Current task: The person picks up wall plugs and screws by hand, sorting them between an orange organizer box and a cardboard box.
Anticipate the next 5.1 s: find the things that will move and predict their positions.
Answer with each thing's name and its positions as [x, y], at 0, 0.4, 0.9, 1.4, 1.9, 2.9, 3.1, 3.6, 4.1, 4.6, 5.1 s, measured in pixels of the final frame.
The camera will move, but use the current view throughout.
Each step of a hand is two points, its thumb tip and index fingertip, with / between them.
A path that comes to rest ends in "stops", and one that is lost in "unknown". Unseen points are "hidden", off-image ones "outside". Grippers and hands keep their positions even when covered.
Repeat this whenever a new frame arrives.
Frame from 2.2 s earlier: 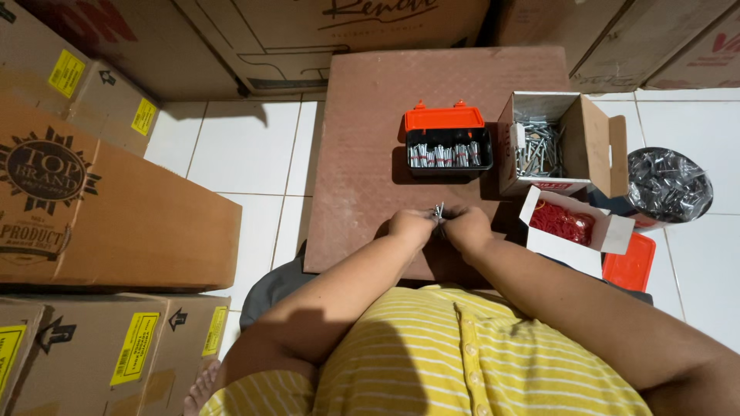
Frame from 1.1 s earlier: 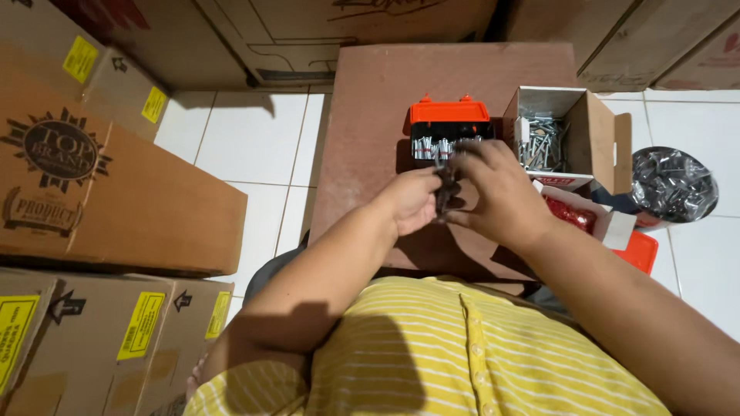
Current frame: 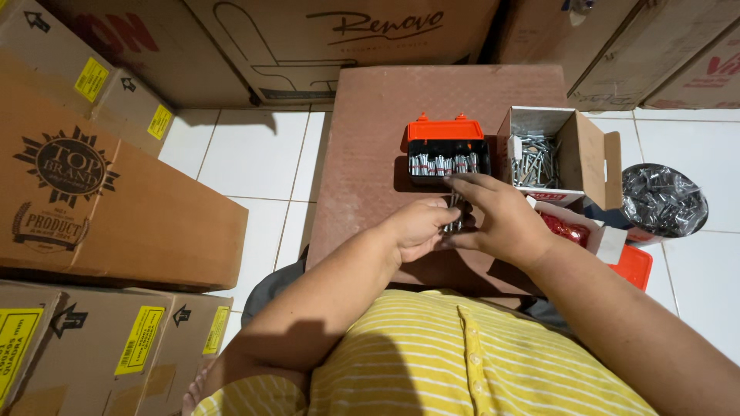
bundle of silver screws: [453, 213] [453, 216] [459, 210] [459, 212] [459, 194] [454, 194] [478, 206] [471, 202] [473, 212] [472, 208] [480, 214]
red rubber band: hidden hidden hidden hidden hidden [549, 218] [534, 215] [493, 204] [487, 207] [482, 209] [484, 202]
left hand: [461, 210]/[452, 213] [456, 215]/[458, 216] [456, 229]/[454, 210] [462, 223]/[460, 201] [442, 210]/[444, 206] [439, 210]/[444, 207] [480, 219]/[489, 198] [464, 217]/[474, 206] [461, 228]/[463, 216] [472, 222]/[469, 213] [462, 224]/[483, 206]
right hand: [445, 240]/[448, 182] [443, 236]/[441, 187] [452, 220]/[453, 202] [460, 215]/[457, 206] [512, 185]/[509, 179] [553, 221]/[553, 218] [516, 224]/[509, 226] [509, 204]/[506, 200] [467, 226]/[472, 194] [478, 222]/[477, 201] [511, 209]/[497, 171]

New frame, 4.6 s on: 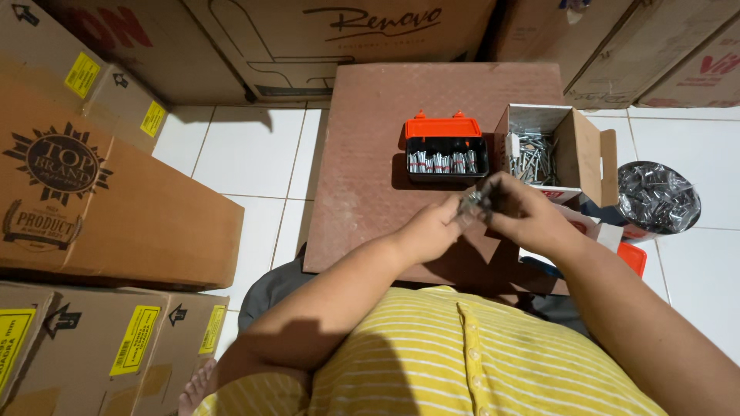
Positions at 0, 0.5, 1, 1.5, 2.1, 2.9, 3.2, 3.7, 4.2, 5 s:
bundle of silver screws: [471, 205] [479, 210] [482, 214] [479, 203] [476, 198] [456, 190] [475, 200] [475, 206] [465, 191] [469, 199]
red rubber band: [481, 206] [484, 199] [483, 202] [483, 205] [486, 204] [463, 198] [481, 204] [477, 200] [472, 195] [470, 204]
left hand: [471, 219]/[468, 210] [461, 220]/[482, 202] [461, 221]/[465, 217] [471, 219]/[470, 214] [476, 210]/[473, 201] [464, 203]/[460, 217] [475, 214]/[471, 201] [467, 223]/[470, 209] [464, 201]/[462, 196] [468, 214]/[461, 218]
right hand: [477, 219]/[475, 198] [510, 206]/[496, 168] [476, 227]/[474, 211] [487, 211]/[487, 185] [518, 201]/[500, 168] [505, 211]/[506, 221] [497, 213]/[482, 177] [483, 216]/[484, 195] [527, 190]/[492, 175] [485, 210]/[486, 204]

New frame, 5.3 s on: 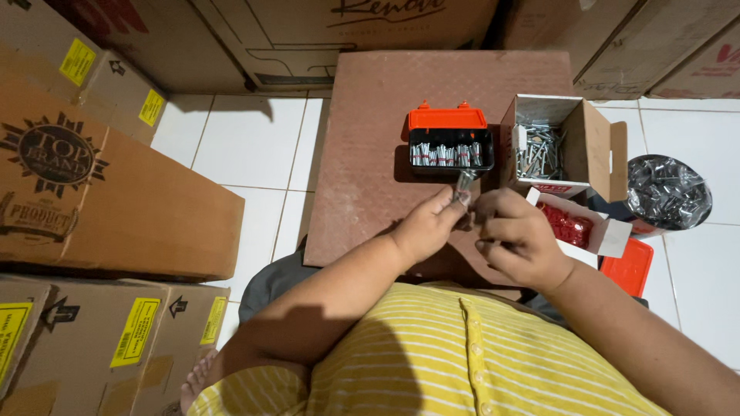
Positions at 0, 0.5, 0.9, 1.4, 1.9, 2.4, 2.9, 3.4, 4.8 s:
bundle of silver screws: [464, 188] [481, 203] [475, 203] [447, 205] [440, 210] [440, 207] [441, 193] [448, 151] hidden
red rubber band: [464, 194] [483, 203] hidden hidden hidden hidden hidden hidden hidden
left hand: [468, 202]/[471, 206] [461, 211]/[468, 191] [455, 228]/[460, 201] [437, 221]/[443, 208] [427, 221]/[432, 213] [430, 214]/[434, 212] [431, 209]/[432, 205] [425, 206]/[423, 172] [431, 222]/[428, 190]
right hand: [474, 241]/[482, 245] [503, 206]/[484, 173] [467, 217]/[477, 190] [447, 206]/[446, 201] [436, 217]/[434, 211] [442, 208]/[439, 198] [438, 204]/[447, 189] [445, 152]/[454, 140] [506, 175]/[521, 164]

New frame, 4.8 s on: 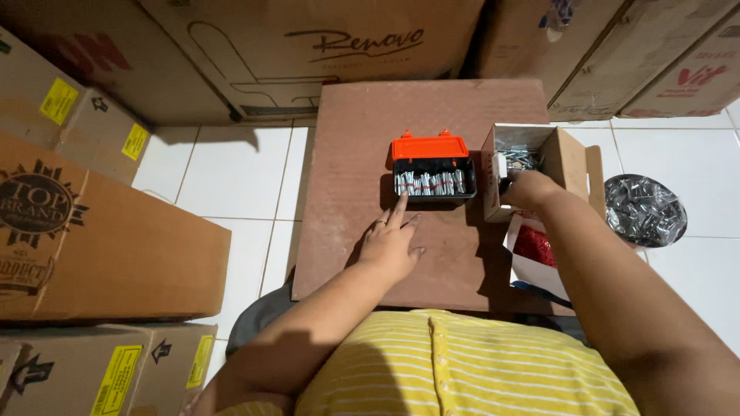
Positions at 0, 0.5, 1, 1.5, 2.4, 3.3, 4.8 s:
first few silver screws: hidden hidden [525, 169] [426, 235] [430, 241] stops
left hand: [422, 252]/[418, 219] [425, 249]/[422, 224] [427, 250]/[422, 232] [428, 257]/[416, 235] [428, 258]/[425, 241] [437, 259]/[430, 229] [431, 256]/[426, 233]
right hand: [493, 199]/[507, 188] [497, 201]/[503, 195] [521, 178]/[526, 173] [432, 233]/[435, 233] [442, 243]/[440, 243] [497, 197]/[504, 182] [449, 241]/[451, 238]

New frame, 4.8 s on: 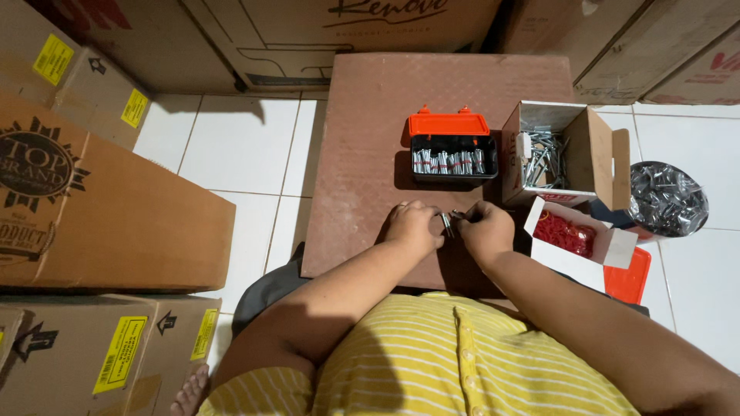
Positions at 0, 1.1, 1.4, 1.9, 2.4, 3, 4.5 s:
right hand: [463, 224]/[465, 221] [507, 172]/[505, 165] [536, 168]/[538, 156] [518, 177]/[520, 169] [516, 183]/[529, 182] [522, 182]/[525, 179] [476, 214]/[472, 207]

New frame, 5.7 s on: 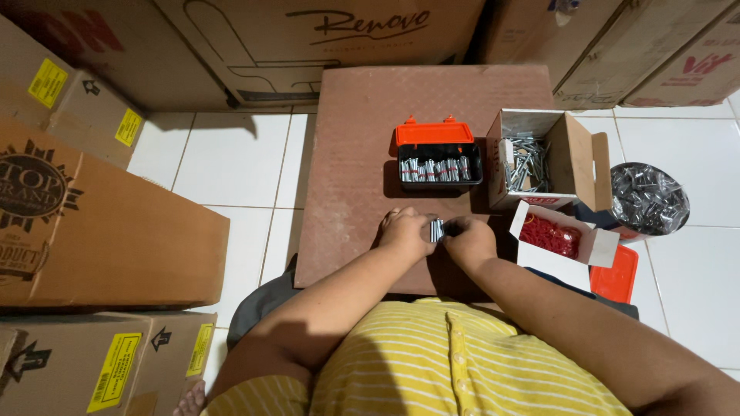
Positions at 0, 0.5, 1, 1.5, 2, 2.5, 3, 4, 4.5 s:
silver screw: hidden hidden hidden hidden hidden [520, 160] [457, 209] [442, 227] [445, 233]
right hand: [446, 235]/[448, 225] [526, 157]/[523, 148] [501, 183]/[512, 178] [506, 177]/[511, 183] [513, 182]/[516, 188] [514, 171]/[522, 157] [456, 210]/[457, 202] [445, 227]/[446, 217] [515, 157]/[523, 144]

